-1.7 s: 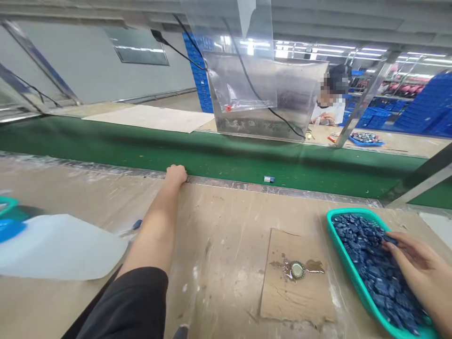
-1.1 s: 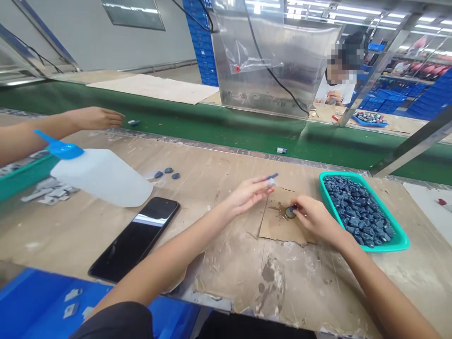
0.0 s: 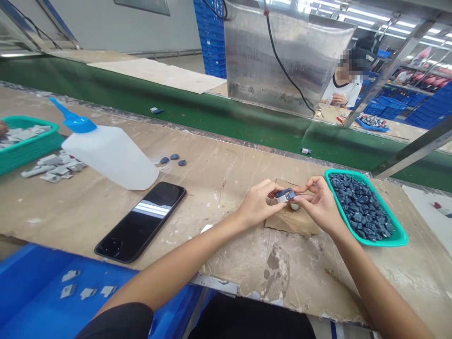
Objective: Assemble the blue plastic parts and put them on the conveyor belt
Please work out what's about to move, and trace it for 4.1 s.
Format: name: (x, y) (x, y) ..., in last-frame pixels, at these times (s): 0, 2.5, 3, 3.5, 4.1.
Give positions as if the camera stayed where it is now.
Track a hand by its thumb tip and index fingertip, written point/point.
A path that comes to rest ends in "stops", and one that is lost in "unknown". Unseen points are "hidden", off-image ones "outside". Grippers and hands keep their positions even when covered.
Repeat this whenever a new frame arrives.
blue and grey plastic body: (282, 196) (273, 140) stops
blue and grey plastic body: (155, 110) hidden hidden (257, 170) (280, 192)
left hand: (285, 203)/(286, 195) (232, 111)/(227, 110) unknown

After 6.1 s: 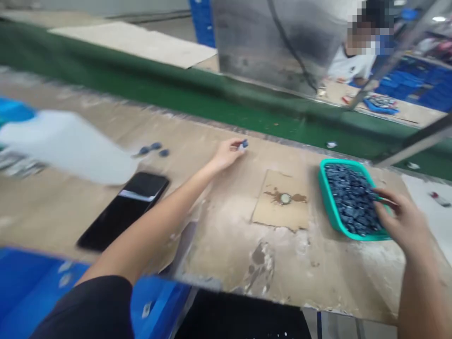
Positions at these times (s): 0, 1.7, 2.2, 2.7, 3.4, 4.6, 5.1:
blue and grey plastic body: (244, 145) (341, 142) stops
left hand: (244, 151)/(246, 142) (242, 189)/(246, 176) (242, 189)/(246, 177) (251, 177)/(249, 160) (240, 137)/(248, 131) (241, 136)/(247, 131) (194, 119)/(192, 99)

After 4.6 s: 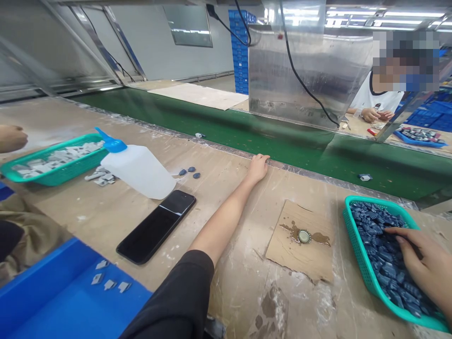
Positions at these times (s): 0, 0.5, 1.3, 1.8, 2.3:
blue and grey plastic body: (200, 136) (200, 136) (263, 178) (280, 216) (279, 226)
left hand: (263, 163)/(269, 159) (226, 148)/(227, 133) (265, 178)/(272, 174) (288, 223)/(291, 207) (287, 231)/(288, 221)

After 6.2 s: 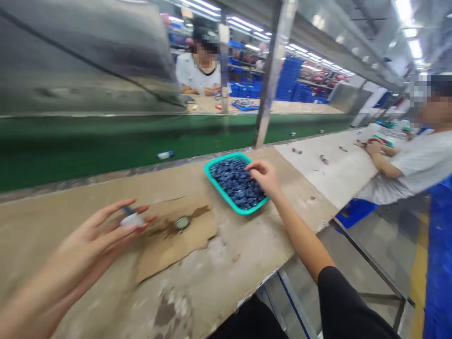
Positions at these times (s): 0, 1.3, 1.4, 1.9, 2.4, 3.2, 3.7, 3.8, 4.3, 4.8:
blue and grey plastic body: (131, 218) (73, 268) (69, 270) (53, 285) (48, 288) (55, 288) (58, 288) (62, 286) (86, 266) (53, 282)
small dark blue plastic cap: hidden (165, 220) (159, 225) (156, 231) (149, 232) (158, 236) (156, 238) (158, 238) (160, 234) (152, 240)
left hand: (149, 222)/(143, 207) (156, 241)/(150, 227) (156, 241)/(152, 227) (156, 243)/(155, 228) (154, 244)/(152, 231) (157, 249)/(156, 232) (152, 251)/(154, 231) (153, 251)/(155, 231) (150, 248)/(160, 227) (144, 253)/(150, 231)
right hand: (252, 172)/(248, 172) (171, 222)/(180, 209) (165, 226)/(177, 210) (163, 232)/(171, 220) (158, 243)/(151, 233) (154, 245)/(162, 221) (164, 243)/(165, 224) (167, 243)/(166, 227) (169, 239)/(171, 230) (151, 244)/(169, 219)

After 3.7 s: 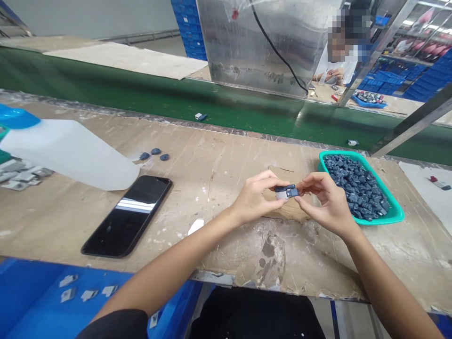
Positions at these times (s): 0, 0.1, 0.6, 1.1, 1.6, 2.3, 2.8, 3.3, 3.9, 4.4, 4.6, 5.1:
blue and grey plastic body: (282, 193) (283, 193) (288, 190) (291, 191) (298, 200) (294, 147) (293, 128) stops
small dark blue plastic cap: (292, 191) (293, 192) (293, 190) (297, 193) (303, 203) hidden hidden hidden hidden hidden hidden hidden
blue and grey plastic body: (201, 117) (201, 117) (201, 117) (201, 117) (201, 117) (261, 123) (253, 137) (262, 171) (272, 179) (275, 187) stops
small dark blue plastic cap: hidden hidden hidden hidden hidden hidden (370, 163) (297, 185) (291, 188) (286, 185) (280, 187) (278, 187)
left hand: (285, 199)/(291, 185) (286, 200)/(291, 186) (286, 196)/(294, 185) (289, 198)/(299, 185) (291, 209)/(308, 196) (260, 122)/(258, 119) (256, 131)/(261, 130) (268, 180)/(271, 168) (273, 188)/(276, 176) (276, 195)/(278, 185) stops
right hand: (296, 199)/(303, 186) (297, 200)/(304, 189) (295, 197)/(302, 192) (301, 195)/(308, 183) (304, 203)/(302, 190) (347, 174)/(340, 171) (367, 167)/(369, 163) (299, 187)/(293, 183) (296, 187)/(293, 187) (285, 188)/(288, 183) (280, 190)/(283, 185) (276, 192)/(280, 186)

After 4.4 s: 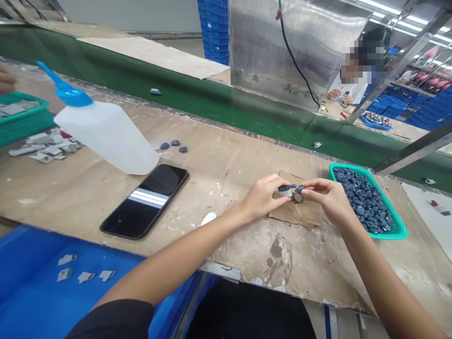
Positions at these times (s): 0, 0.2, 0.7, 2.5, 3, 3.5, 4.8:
blue and grey plastic body: (286, 190) (286, 191) (286, 192) (284, 137) stops
blue and grey plastic body: (155, 91) (155, 91) (155, 91) hidden hidden (262, 138) (290, 190)
small dark blue plastic cap: hidden hidden hidden hidden hidden (384, 183) (305, 192)
left hand: (289, 198)/(291, 188) (289, 198)/(291, 189) (288, 195)/(290, 186) (216, 102)/(214, 96) unknown

